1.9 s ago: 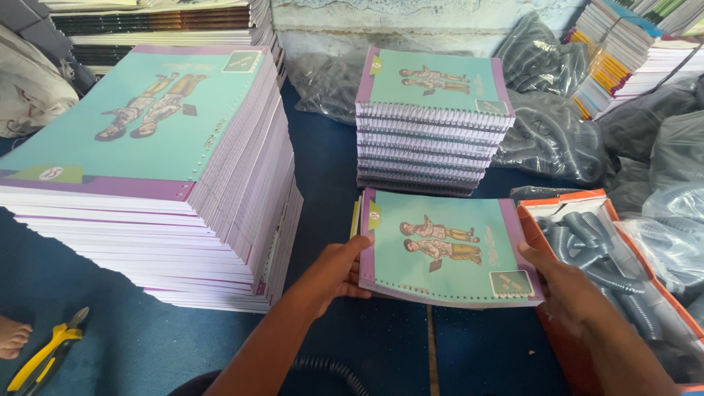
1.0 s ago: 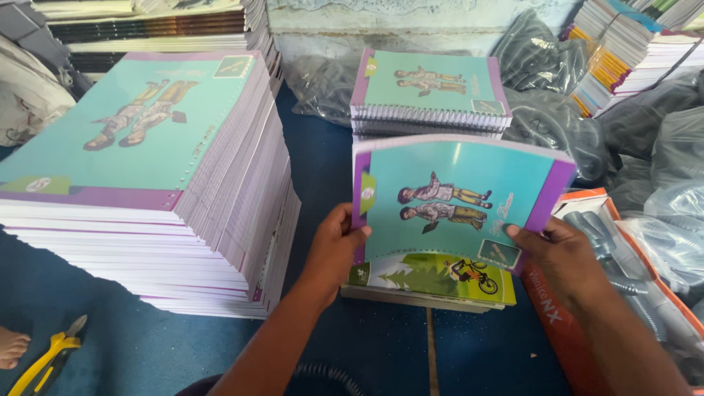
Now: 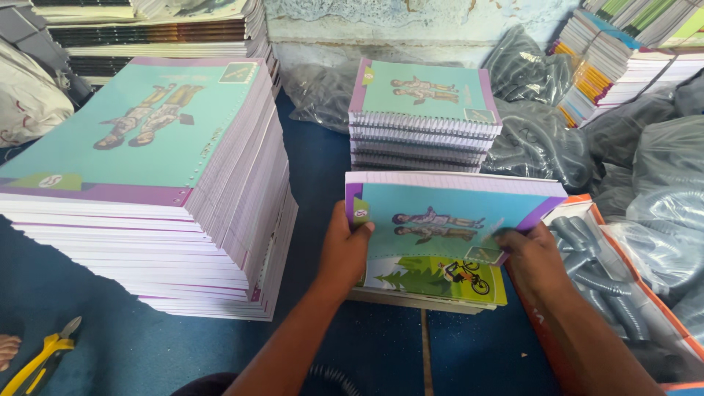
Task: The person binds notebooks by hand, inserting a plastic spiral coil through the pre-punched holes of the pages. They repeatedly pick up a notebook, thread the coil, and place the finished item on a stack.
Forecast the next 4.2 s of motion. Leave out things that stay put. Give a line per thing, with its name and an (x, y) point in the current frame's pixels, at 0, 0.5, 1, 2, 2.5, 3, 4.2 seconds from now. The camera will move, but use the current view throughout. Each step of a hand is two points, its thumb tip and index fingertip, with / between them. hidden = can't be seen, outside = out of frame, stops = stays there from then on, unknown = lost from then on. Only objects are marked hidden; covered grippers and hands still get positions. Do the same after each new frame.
teal and purple hole-punched notebook: (445, 220) (442, 222) (437, 222) (473, 174) (476, 190) (479, 195) (438, 253)
left hand: (370, 224)/(365, 207) (369, 228)/(366, 214) (371, 228)/(369, 214) (410, 191)/(415, 176) (413, 202)/(407, 185) (418, 208)/(403, 189) (435, 295)/(425, 297)
right hand: (501, 238)/(498, 224) (524, 225)/(531, 206) (441, 205)/(429, 147) (537, 179)/(522, 164) (515, 213)/(511, 206) (504, 220)/(509, 200) (444, 223)/(431, 197)

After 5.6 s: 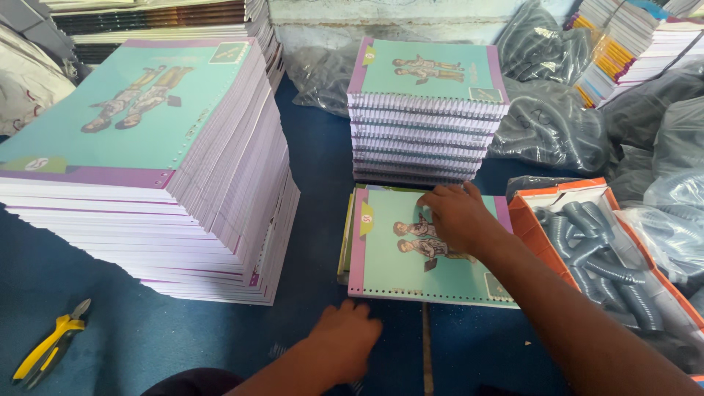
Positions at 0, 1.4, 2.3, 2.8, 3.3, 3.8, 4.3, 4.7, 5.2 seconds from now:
dark plastic spiral coil: (313, 359) (265, 322) (273, 317) (276, 319) (291, 314) (294, 313) (296, 312) stops
left hand: (359, 364)/(369, 345) (329, 284)/(329, 303) (333, 284)/(333, 300) (340, 273)/(345, 294) (350, 278)/(354, 295) stops
right hand: (437, 215)/(422, 203) (343, 320)/(341, 316) (351, 306)/(343, 307) (352, 299)/(344, 305) (355, 297)/(348, 306) (356, 294)/(347, 307) (354, 290)/(347, 308) (354, 290)/(346, 305) (354, 288)/(342, 303)

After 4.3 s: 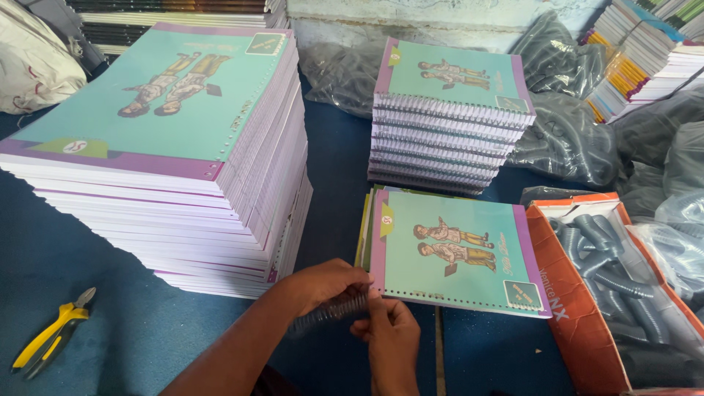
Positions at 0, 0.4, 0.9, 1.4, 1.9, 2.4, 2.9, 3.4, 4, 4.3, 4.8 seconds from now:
dark plastic spiral coil: (330, 312) (329, 313) (330, 309) (330, 309) (330, 313) (331, 310) (332, 311) (331, 319) (340, 346) stops
right hand: (374, 291)/(365, 309) (374, 292)/(365, 306) (375, 290)/(360, 305) (375, 294)/(360, 303) (376, 293)/(361, 307) (377, 293)/(367, 301) (376, 291)/(365, 301) (372, 308)/(367, 308) (429, 326)/(432, 334) (451, 308)/(462, 301) (512, 269)/(545, 258)

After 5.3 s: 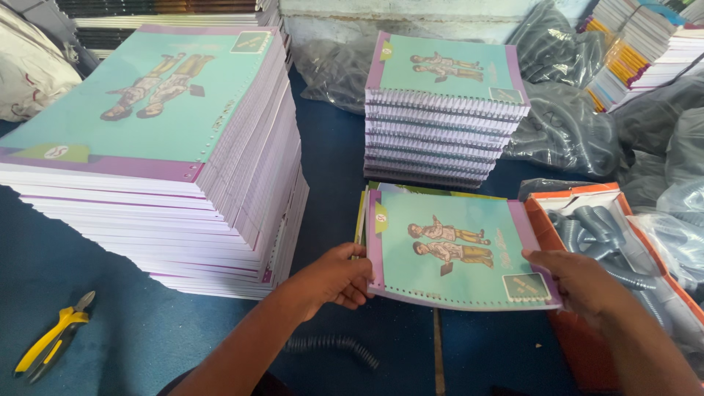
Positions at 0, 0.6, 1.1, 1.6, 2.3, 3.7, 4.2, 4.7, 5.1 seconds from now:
teal and purple hole-punched notebook: (456, 246) (458, 247) (471, 197) (465, 209) (467, 209) (465, 216) (450, 241) stops
left hand: (372, 271)/(369, 264) (390, 234)/(392, 245) (388, 212)/(393, 196) (382, 219)/(374, 190) (386, 201)/(386, 188) (387, 202)/(384, 188) (386, 224)/(383, 217) (386, 227)/(376, 219) (373, 223)/(361, 212)
right hand: (529, 253)/(531, 270) (520, 250)/(520, 254) (540, 223)/(541, 200) (529, 233)/(534, 214) (554, 223)/(550, 204) (530, 213)/(530, 200) (503, 231)/(508, 226) (497, 234)/(521, 202) (497, 238)/(499, 234)

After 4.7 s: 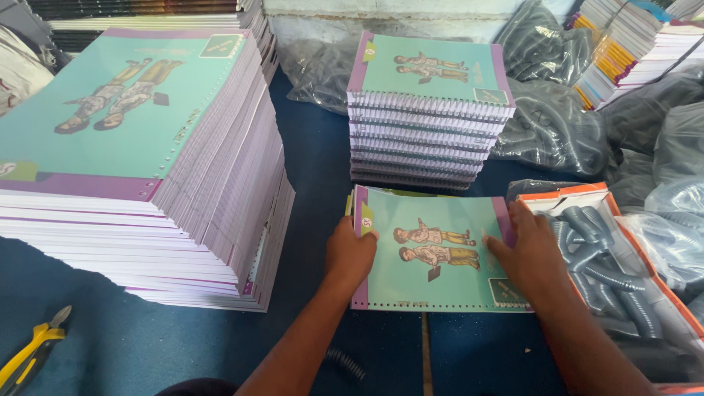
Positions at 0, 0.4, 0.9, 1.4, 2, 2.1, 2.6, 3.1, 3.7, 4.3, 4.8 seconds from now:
dark plastic spiral coil: (334, 355) (334, 355) (334, 355) (326, 349) (353, 346) (355, 345) (303, 359) (311, 350) stops
left hand: (372, 233)/(363, 224) (359, 229)/(347, 218) (345, 222)/(335, 208) (372, 264)/(362, 258) (356, 370)/(365, 330) (355, 365)/(360, 330) (341, 340)/(337, 317) (344, 328)/(344, 299) (351, 295)/(350, 305) stops
right hand: (487, 238)/(511, 205) (487, 243)/(489, 238) (452, 299)/(451, 302) (359, 391)/(369, 387) (382, 339)/(377, 351) (385, 331)/(379, 344) (358, 335)/(354, 332) (361, 321)/(354, 322) (357, 322)/(351, 323) (356, 314)/(350, 322) (352, 311)/(348, 318)

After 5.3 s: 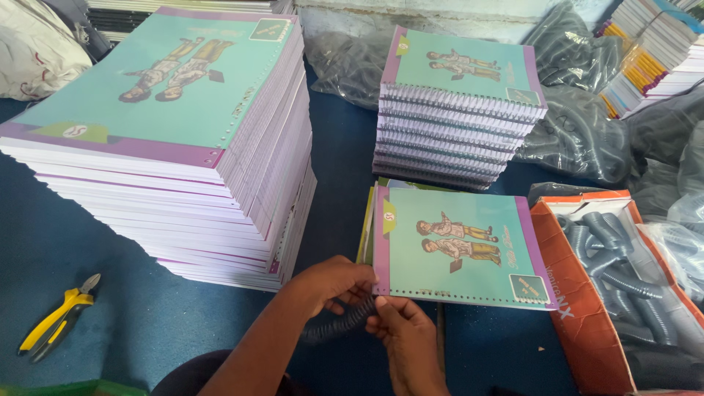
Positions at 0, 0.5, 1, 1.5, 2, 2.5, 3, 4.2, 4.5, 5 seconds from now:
dark plastic spiral coil: (341, 323) (341, 323) (341, 321) (343, 319) (345, 323) (340, 306) (348, 317) (350, 326) (347, 339) (354, 337)
left hand: (376, 276)/(375, 292) (377, 272)/(376, 287) (378, 274)/(375, 286) (376, 270)/(375, 285) (375, 273)/(376, 287) (370, 275)/(372, 290) (379, 275)/(375, 288) (380, 277)/(379, 291) (382, 276)/(379, 290) (389, 261)/(386, 277)
right hand: (381, 301)/(377, 305) (381, 297)/(375, 302) (377, 297)/(372, 300) (383, 295)/(379, 299) (383, 293)/(379, 294) (375, 294)/(369, 297) (385, 295)/(381, 306) (389, 303)/(388, 294) (377, 325)/(382, 310) (405, 301)/(422, 265)

